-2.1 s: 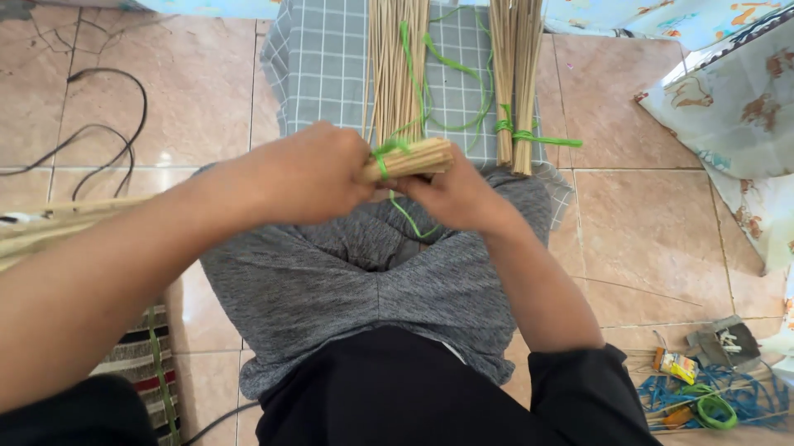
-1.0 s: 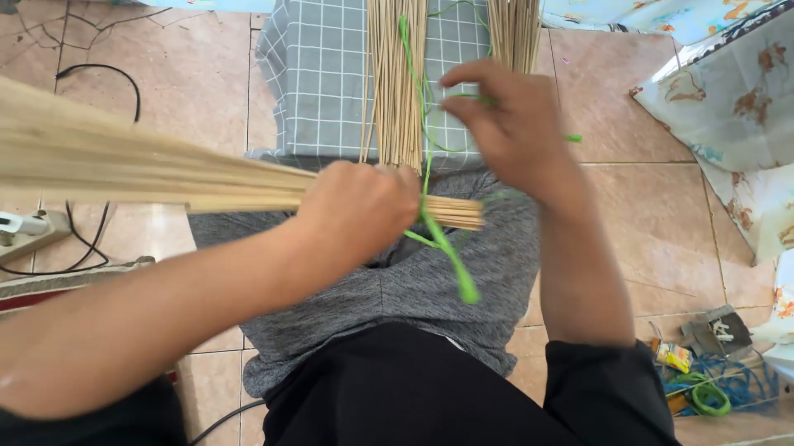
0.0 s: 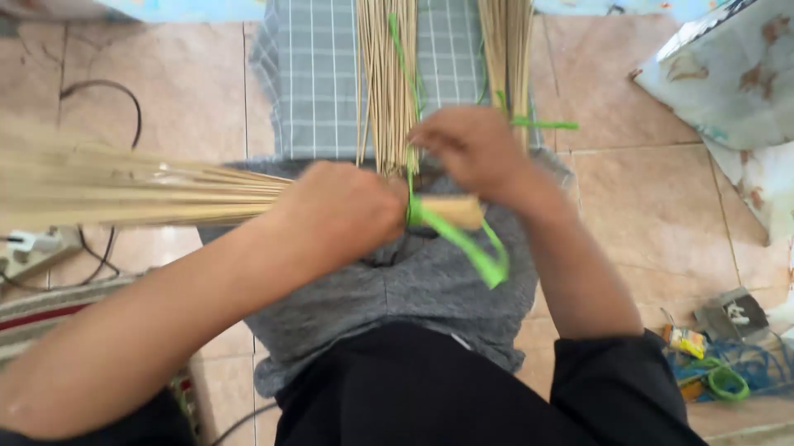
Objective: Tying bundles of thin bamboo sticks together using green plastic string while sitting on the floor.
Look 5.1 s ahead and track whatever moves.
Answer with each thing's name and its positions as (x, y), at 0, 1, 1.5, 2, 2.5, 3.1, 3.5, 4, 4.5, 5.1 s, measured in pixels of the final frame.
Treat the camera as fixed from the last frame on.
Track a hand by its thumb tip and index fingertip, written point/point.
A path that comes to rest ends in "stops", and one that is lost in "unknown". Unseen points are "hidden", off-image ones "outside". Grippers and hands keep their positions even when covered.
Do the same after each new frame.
bundle of thin bamboo sticks: (205, 195) (136, 213) (250, 262) (319, 289) (314, 302) (355, 276) (355, 276) (363, 269) (369, 252) (373, 241)
green plastic string: (413, 209) (356, 147) (386, 159) (409, 190) (410, 222) (404, 174) (407, 167) (403, 176) stops
left hand: (368, 189)/(364, 196) (339, 172)/(322, 181) (404, 182)/(363, 212) (406, 210)/(396, 182) (410, 229)/(407, 207) (394, 169)/(400, 156) (402, 171)/(399, 165) (404, 173)/(401, 166) (397, 165)/(411, 161) (369, 150)/(379, 153)
right hand: (432, 160)/(414, 149) (399, 228)/(388, 227) (420, 201)/(416, 203) (423, 182)/(431, 204) (422, 189)/(432, 194) (419, 157)/(416, 150) (406, 157)/(403, 145) (409, 166)/(400, 150) (427, 158)/(421, 123) (430, 193)/(430, 196)

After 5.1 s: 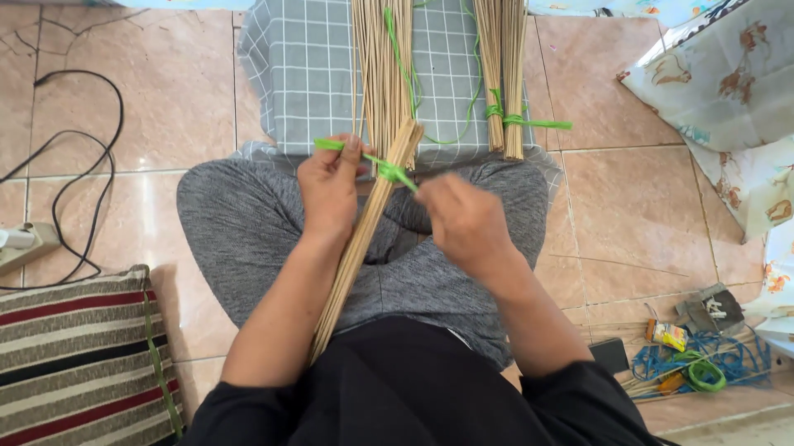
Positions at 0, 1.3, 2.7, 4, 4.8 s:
bundle of thin bamboo sticks: (362, 235) (544, 51) (511, 52) stops
green plastic string: (390, 171) (544, 136) (516, 118) stops
green plastic string: (416, 93) (416, 93) (465, 86) (457, 74) (457, 74)
left hand: (356, 141)/(366, 145) (210, 164)/(212, 165) (356, 169)/(345, 175) (357, 88)/(357, 96) (348, 105)/(351, 104)
right hand: (420, 185)/(420, 188) (530, 136)/(555, 119) (449, 126)/(444, 121) (368, 114)/(406, 68) (381, 110)/(404, 53)

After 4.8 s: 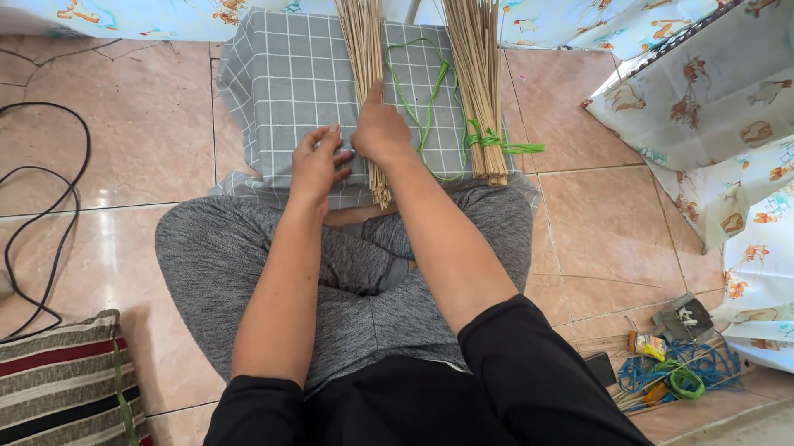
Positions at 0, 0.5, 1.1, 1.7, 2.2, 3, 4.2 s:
bundle of thin bamboo sticks: (368, 87) (377, 82) (412, 96) (311, 41) (330, 56) (357, 67) (390, 66)
left hand: (335, 130)/(336, 129) (337, 127)/(331, 132) (343, 131)/(334, 130) (368, 45)/(368, 46) (371, 65)/(362, 75) (399, 91)/(387, 97) (423, 127)/(413, 125)
right hand: (364, 134)/(385, 80) (374, 120)/(392, 83) (413, 143)/(417, 103) (375, 182)/(446, 123) (389, 183)/(405, 145) (317, 147)/(352, 94) (354, 140)/(379, 102)

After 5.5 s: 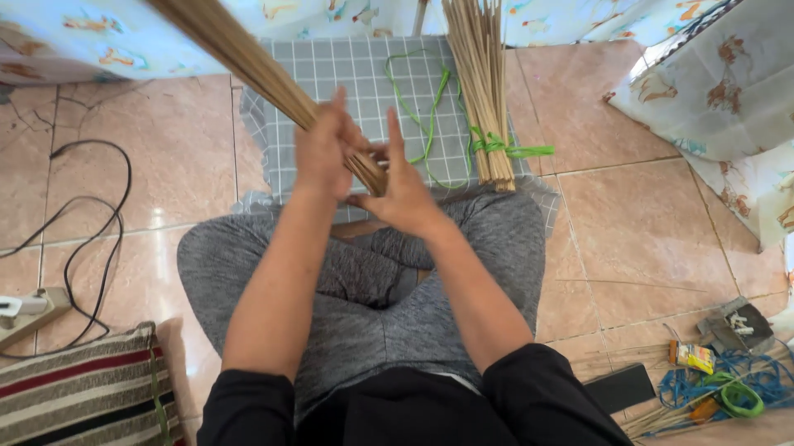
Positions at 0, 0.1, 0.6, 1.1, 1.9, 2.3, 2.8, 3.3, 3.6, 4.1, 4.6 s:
bundle of thin bamboo sticks: (267, 81) (231, 80) (254, 90) (221, 168) (242, 272) (243, 260) (239, 238) (241, 255) (258, 255) (114, 233) (243, 246)
green plastic string: (433, 114) (433, 114) (433, 114) (433, 114) (437, 110) (423, 125) (378, 185) (427, 137) (379, 159) (361, 181) (372, 182)
left hand: (338, 95)/(333, 127) (305, 88)/(305, 118) (350, 117)/(347, 154) (347, 202)/(294, 154) (344, 228)/(329, 240) (345, 188)/(334, 201) (332, 146)/(326, 139) (355, 196)/(347, 177) (388, 211)/(393, 184) (345, 199)/(318, 204) (390, 217)/(353, 234)
right hand: (353, 201)/(392, 114) (354, 210)/(400, 116) (367, 191)/(369, 164) (401, 202)/(399, 198) (430, 157)/(410, 136) (401, 140)/(394, 136) (369, 192)/(368, 166) (426, 142)/(427, 131) (373, 189)/(375, 173) (419, 198)/(409, 203) (394, 180)/(388, 193)

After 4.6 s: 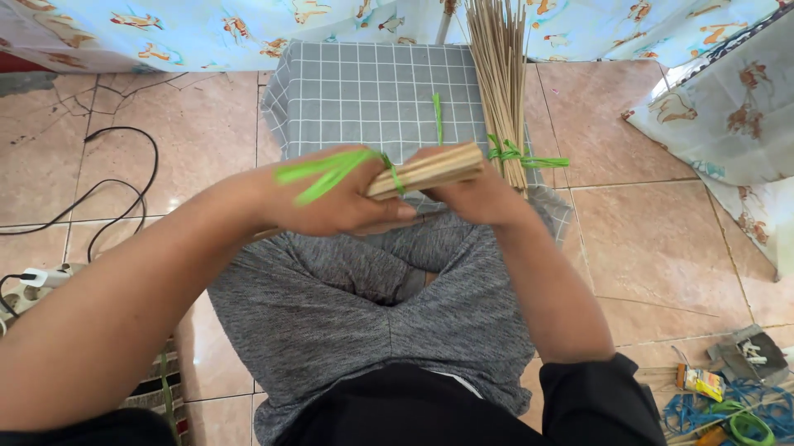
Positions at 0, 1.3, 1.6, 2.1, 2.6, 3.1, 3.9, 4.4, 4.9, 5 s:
bundle of thin bamboo sticks: (263, 232) (231, 222) (216, 210) (230, 200) (215, 196) (213, 212) (230, 248) (239, 251) (328, 274) (349, 282)
green plastic string: (393, 173) (428, 242) (400, 198) (423, 232) (393, 190) (404, 186) (425, 259) (423, 264) (397, 180) (404, 176)
left hand: (407, 212)/(369, 226) (378, 211)/(379, 211) (368, 192)/(358, 192) (389, 208)/(375, 212) (373, 206)/(360, 183) (364, 180)/(363, 180) (385, 237)/(387, 239) (388, 247)/(383, 251) (394, 167)/(398, 153) (403, 175)/(404, 160)
right hand: (411, 176)/(405, 189) (433, 167)/(422, 163) (422, 268)/(421, 265) (470, 183)/(463, 176) (450, 292)/(432, 282) (409, 252)/(404, 255) (433, 203)/(428, 206) (434, 197)/(430, 206) (428, 205)/(420, 213) (427, 204)/(423, 213)

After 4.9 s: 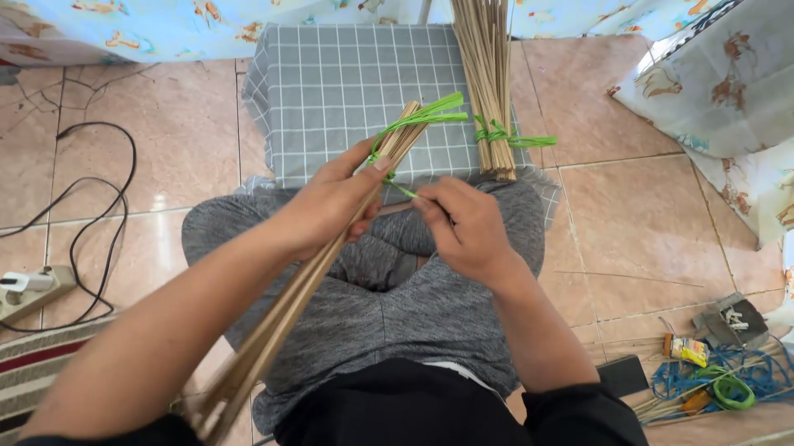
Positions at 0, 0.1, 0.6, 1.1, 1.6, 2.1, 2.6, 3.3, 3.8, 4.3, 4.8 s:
bundle of thin bamboo sticks: (316, 266) (339, 274) (368, 276) (373, 262) (369, 262) (365, 259) (368, 259) (362, 257) (371, 255) (377, 259) (388, 266)
green plastic string: (383, 167) (390, 163) (403, 181) (412, 171) (399, 156) (398, 158) (397, 163) (389, 164) (398, 177) (407, 171) (474, 166)
left hand: (381, 155)/(385, 141) (390, 163)/(391, 147) (398, 170)/(396, 158) (392, 181)/(382, 150) (390, 173)/(390, 157) (395, 171)/(382, 144) (398, 169)/(399, 158) (370, 163)/(385, 163) (342, 145)/(355, 147) (359, 159)/(372, 167) (332, 179)/(335, 162)
right hand: (417, 193)/(409, 202) (416, 192)/(411, 201) (425, 165)/(416, 178) (436, 151)/(420, 167) (404, 160)/(402, 138) (392, 171)/(388, 164) (398, 135)/(396, 167) (397, 187)/(391, 135) (420, 193)/(409, 191) (426, 196)/(397, 198) (477, 174)/(471, 179)

